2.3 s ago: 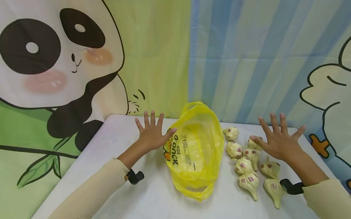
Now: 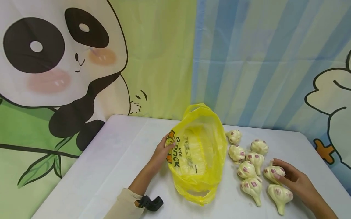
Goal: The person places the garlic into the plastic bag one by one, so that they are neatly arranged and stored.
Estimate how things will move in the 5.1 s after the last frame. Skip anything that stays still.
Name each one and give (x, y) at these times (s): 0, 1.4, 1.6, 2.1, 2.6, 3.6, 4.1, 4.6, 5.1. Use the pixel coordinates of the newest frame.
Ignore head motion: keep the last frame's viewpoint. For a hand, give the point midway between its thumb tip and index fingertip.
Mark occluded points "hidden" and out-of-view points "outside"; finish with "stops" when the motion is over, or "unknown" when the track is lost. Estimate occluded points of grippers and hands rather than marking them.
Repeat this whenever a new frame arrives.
garlic bulb: (274, 174) (276, 173) (278, 172) (282, 171) (285, 169) (281, 165) (275, 159) (264, 148) (256, 142)
right hand: (272, 168) (277, 169) (280, 168) (287, 166) (288, 164) (284, 160) (277, 153) (269, 145) (258, 138)

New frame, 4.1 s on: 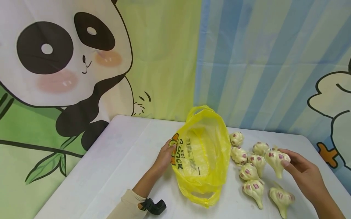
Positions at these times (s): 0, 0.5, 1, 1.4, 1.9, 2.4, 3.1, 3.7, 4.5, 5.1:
garlic bulb: (277, 161) (266, 150) (258, 144) (247, 136) (242, 130) (233, 123) (216, 126) (210, 130) (204, 137) (201, 150)
right hand: (279, 155) (271, 147) (260, 140) (251, 132) (245, 126) (235, 118) (216, 122) (207, 126) (202, 135) (201, 138)

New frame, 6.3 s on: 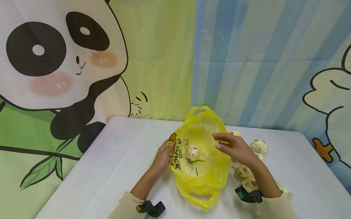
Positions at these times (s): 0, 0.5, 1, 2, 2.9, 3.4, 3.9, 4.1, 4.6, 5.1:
garlic bulb: (285, 193) (285, 193) (285, 193) (285, 193) (285, 193) (285, 193) (281, 199) (282, 199) (285, 193) (289, 192)
right hand: (214, 142) (220, 149) (228, 158) (251, 169) (281, 175) (276, 180) (271, 187) (272, 186) (276, 179) (280, 177)

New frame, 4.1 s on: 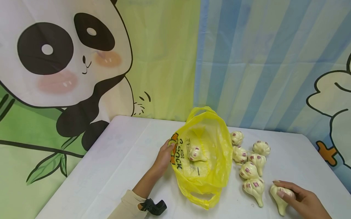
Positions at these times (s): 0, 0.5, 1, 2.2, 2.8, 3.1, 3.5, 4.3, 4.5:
garlic bulb: (282, 196) (284, 190) (287, 188) (280, 178) (268, 175) (264, 172) (258, 167) (251, 156) (249, 155)
right hand: (274, 187) (278, 181) (282, 178) (275, 168) (265, 165) (262, 162) (256, 158) (249, 150) (246, 148)

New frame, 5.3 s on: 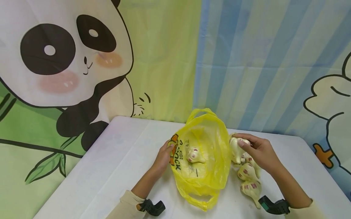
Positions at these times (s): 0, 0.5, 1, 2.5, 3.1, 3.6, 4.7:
garlic bulb: (239, 147) (230, 140) (219, 133) (200, 142) (208, 150) stops
right hand: (236, 140) (227, 135) (215, 128) (192, 135) (192, 135) (193, 140) (212, 153)

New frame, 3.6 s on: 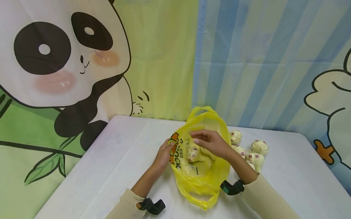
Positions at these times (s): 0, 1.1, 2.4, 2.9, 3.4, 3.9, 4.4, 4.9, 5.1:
garlic bulb: (246, 171) (246, 171) (246, 171) (246, 171) (246, 171) (246, 171) (241, 169) (236, 168) (236, 168)
right hand: (192, 139) (211, 152) (232, 158) (244, 161) (254, 162) (260, 168) (255, 175) (248, 180) (248, 182)

